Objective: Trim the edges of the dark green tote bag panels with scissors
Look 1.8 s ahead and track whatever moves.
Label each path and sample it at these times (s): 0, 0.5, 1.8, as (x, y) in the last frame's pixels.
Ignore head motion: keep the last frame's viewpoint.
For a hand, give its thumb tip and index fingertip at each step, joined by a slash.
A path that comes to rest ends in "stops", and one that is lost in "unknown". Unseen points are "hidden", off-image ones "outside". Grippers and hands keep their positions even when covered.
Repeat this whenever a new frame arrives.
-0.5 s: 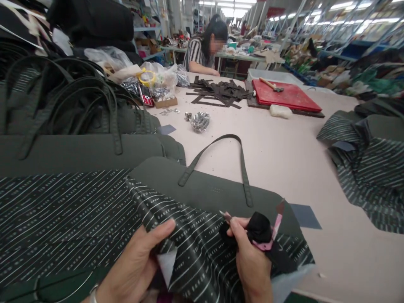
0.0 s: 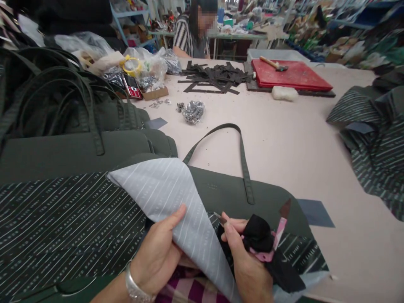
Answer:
right hand: (230, 223)/(226, 236) (222, 226)/(219, 238) (229, 228)/(227, 241)

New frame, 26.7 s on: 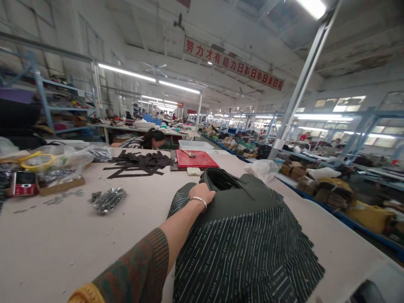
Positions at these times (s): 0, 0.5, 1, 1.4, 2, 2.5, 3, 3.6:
dark green tote panel with striped lining: (240, 229) (232, 228) outside outside outside outside outside outside
left hand: (212, 191)/(207, 188) (208, 181)/(204, 178) (101, 255)/(95, 260) outside unknown

